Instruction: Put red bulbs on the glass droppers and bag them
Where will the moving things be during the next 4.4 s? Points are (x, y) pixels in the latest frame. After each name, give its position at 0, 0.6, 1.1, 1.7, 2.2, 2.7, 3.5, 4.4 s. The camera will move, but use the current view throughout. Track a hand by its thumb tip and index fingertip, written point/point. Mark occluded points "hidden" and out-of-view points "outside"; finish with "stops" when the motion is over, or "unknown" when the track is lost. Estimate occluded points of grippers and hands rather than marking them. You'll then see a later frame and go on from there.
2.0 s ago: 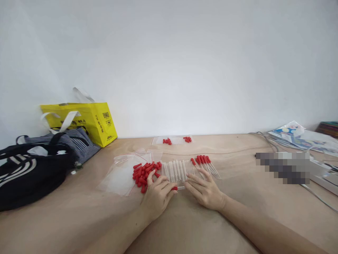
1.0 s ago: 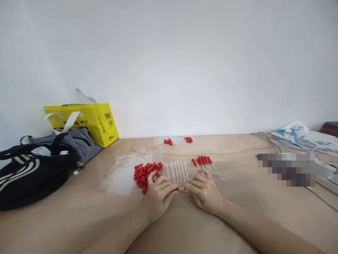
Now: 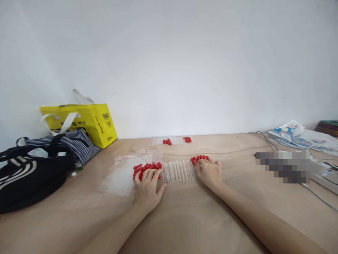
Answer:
red rubber bulb: hidden hidden hidden (174, 186) (173, 197) (173, 195) (173, 186) (175, 196)
glass dropper tube: hidden hidden hidden hidden hidden (193, 171) (183, 187) (183, 195)
left hand: (162, 183)/(164, 172) (160, 181)/(160, 177) (157, 177)/(161, 175) (165, 190)/(175, 193) (173, 203)/(178, 200) (176, 196)/(177, 195) (174, 188)/(177, 188) (178, 196)/(179, 199)
right hand: (200, 165)/(200, 167) (202, 167)/(200, 167) (199, 167)/(198, 167) (194, 167)/(197, 170) (194, 167)/(196, 169) (193, 168)/(193, 170) (190, 191)/(182, 190) (191, 195)/(185, 200)

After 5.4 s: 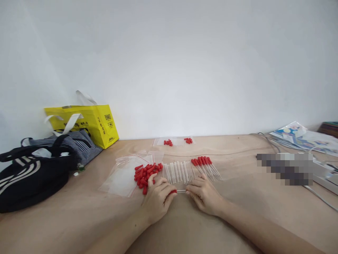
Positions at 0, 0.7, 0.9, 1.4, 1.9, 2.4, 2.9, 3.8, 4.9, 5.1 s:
red rubber bulb: (173, 192) (198, 159) (198, 160) (197, 160) hidden hidden hidden hidden hidden hidden
glass dropper tube: (183, 191) (203, 167) (203, 167) hidden hidden hidden hidden hidden hidden hidden
red rubber bulb: hidden hidden hidden hidden (153, 182) (167, 186) (172, 188) (169, 184) (176, 193) (175, 192)
glass dropper tube: hidden hidden hidden hidden hidden hidden (197, 169) (179, 186) (183, 193) (185, 191)
left hand: (175, 193)/(177, 195) (166, 186)/(170, 178) (166, 186)/(169, 180) (160, 181)/(158, 175) (154, 182)/(152, 182) (165, 186)/(165, 188) (169, 189)/(173, 187) (170, 187)/(173, 188) (178, 195)/(178, 197) (177, 196)/(178, 194)
right hand: (189, 192)/(188, 196) (204, 167)/(202, 164) (204, 167)/(202, 165) (200, 167)/(201, 165) (195, 167)/(197, 171) (196, 166)/(195, 168) (197, 172)/(195, 175) (189, 192)/(180, 188) (189, 194)/(187, 198) (190, 191)/(187, 194)

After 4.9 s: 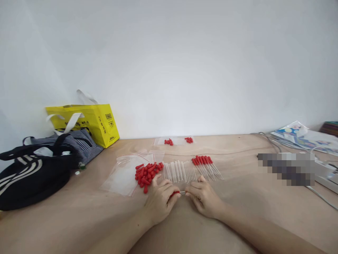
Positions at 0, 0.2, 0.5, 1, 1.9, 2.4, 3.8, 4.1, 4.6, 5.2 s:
red rubber bulb: (176, 193) (175, 192) (175, 193) (191, 158) (194, 161) stops
glass dropper tube: (184, 193) (185, 191) (185, 192) (199, 167) (201, 172) stops
glass dropper tube: hidden hidden hidden hidden hidden hidden (194, 172) (193, 183) (188, 191) (183, 192)
left hand: (178, 194)/(179, 196) (178, 195)/(179, 194) (178, 195)/(179, 196) (168, 186)/(169, 174) (166, 187)/(168, 180) (162, 180)/(159, 175) (167, 199)/(176, 200) (170, 206)/(173, 199) (177, 192)/(177, 194) (177, 192)/(178, 194)
right hand: (190, 193)/(187, 198) (190, 190)/(187, 194) (190, 191)/(186, 196) (204, 170)/(199, 170) (215, 170)/(214, 167) (199, 168)/(201, 172) (196, 171)/(197, 172) (197, 186)/(193, 188) (194, 194)/(187, 193) (192, 196)/(186, 199)

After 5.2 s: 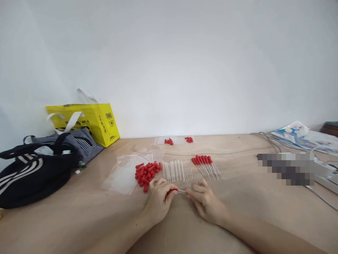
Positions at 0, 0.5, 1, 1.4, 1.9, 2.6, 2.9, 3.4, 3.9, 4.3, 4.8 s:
red rubber bulb: (174, 190) (176, 194) (176, 191) (179, 180) (192, 162) stops
glass dropper tube: (183, 191) (183, 194) (185, 191) (189, 183) (195, 171) hidden hidden hidden (197, 172) stops
red rubber bulb: hidden hidden hidden hidden hidden hidden hidden hidden (172, 195) (175, 191) (175, 187)
glass dropper tube: hidden hidden hidden hidden hidden hidden hidden (190, 170) (194, 176) (188, 186) (184, 187)
left hand: (177, 191)/(178, 193) (178, 195)/(179, 199) (178, 195)/(179, 195) (174, 193)/(176, 178) (165, 184)/(167, 177) (159, 167)/(160, 167) (158, 167)/(160, 169) (160, 167)/(164, 166) (167, 199)/(177, 194) (175, 191)/(177, 194) (173, 188)/(178, 188)
right hand: (192, 195)/(186, 198) (191, 195)/(188, 202) (190, 192)/(184, 195) (196, 184)/(191, 185) (198, 169)/(196, 169) (192, 168)/(195, 170) (192, 167)/(194, 169) (191, 166)/(193, 170) (201, 180)/(196, 181) (197, 188)/(189, 189) (193, 190)/(184, 189)

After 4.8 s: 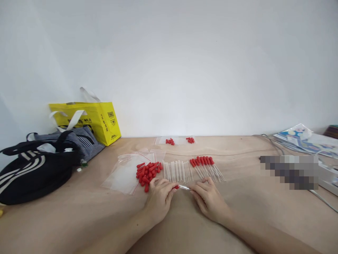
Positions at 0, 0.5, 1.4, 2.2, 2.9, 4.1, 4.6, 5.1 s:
red rubber bulb: (176, 187) (175, 191) (175, 192) (177, 193) (195, 162) hidden hidden hidden
glass dropper tube: (185, 188) (183, 192) (183, 192) (184, 192) (200, 170) hidden hidden hidden
glass dropper tube: hidden hidden hidden hidden hidden hidden (190, 172) (193, 181)
left hand: (175, 188)/(179, 188) (176, 192)/(178, 195) (180, 195)/(180, 194) (179, 194)/(181, 198) (163, 183)/(164, 175) (152, 166)/(152, 167) (159, 166)/(159, 169) (172, 190)/(177, 189)
right hand: (195, 191)/(186, 190) (195, 195)/(186, 195) (190, 193)/(186, 197) (189, 195)/(184, 196) (201, 170)/(200, 168) (193, 167)/(194, 169) (192, 167)/(193, 169) (201, 184)/(194, 185)

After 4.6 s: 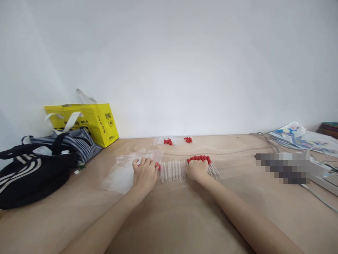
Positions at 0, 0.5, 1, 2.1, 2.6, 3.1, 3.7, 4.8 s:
red rubber bulb: hidden (172, 188) (173, 187) (175, 193) (181, 170) (191, 161) stops
glass dropper tube: (187, 171) (190, 180) (182, 188) (183, 192) (190, 176) (194, 169) hidden hidden
left hand: (157, 167)/(157, 170) (170, 189)/(175, 189) (173, 189)/(176, 189) (178, 195)/(179, 195) (169, 189)/(169, 175) (160, 181)/(161, 179) (150, 167)/(149, 168) (159, 167)/(158, 169)
right hand: (189, 166)/(191, 169) (198, 183)/(192, 184) (192, 193)/(184, 193) (190, 193)/(184, 193) (194, 178)/(190, 176) (195, 167)/(195, 166) (191, 167)/(192, 169) (188, 166)/(189, 169)

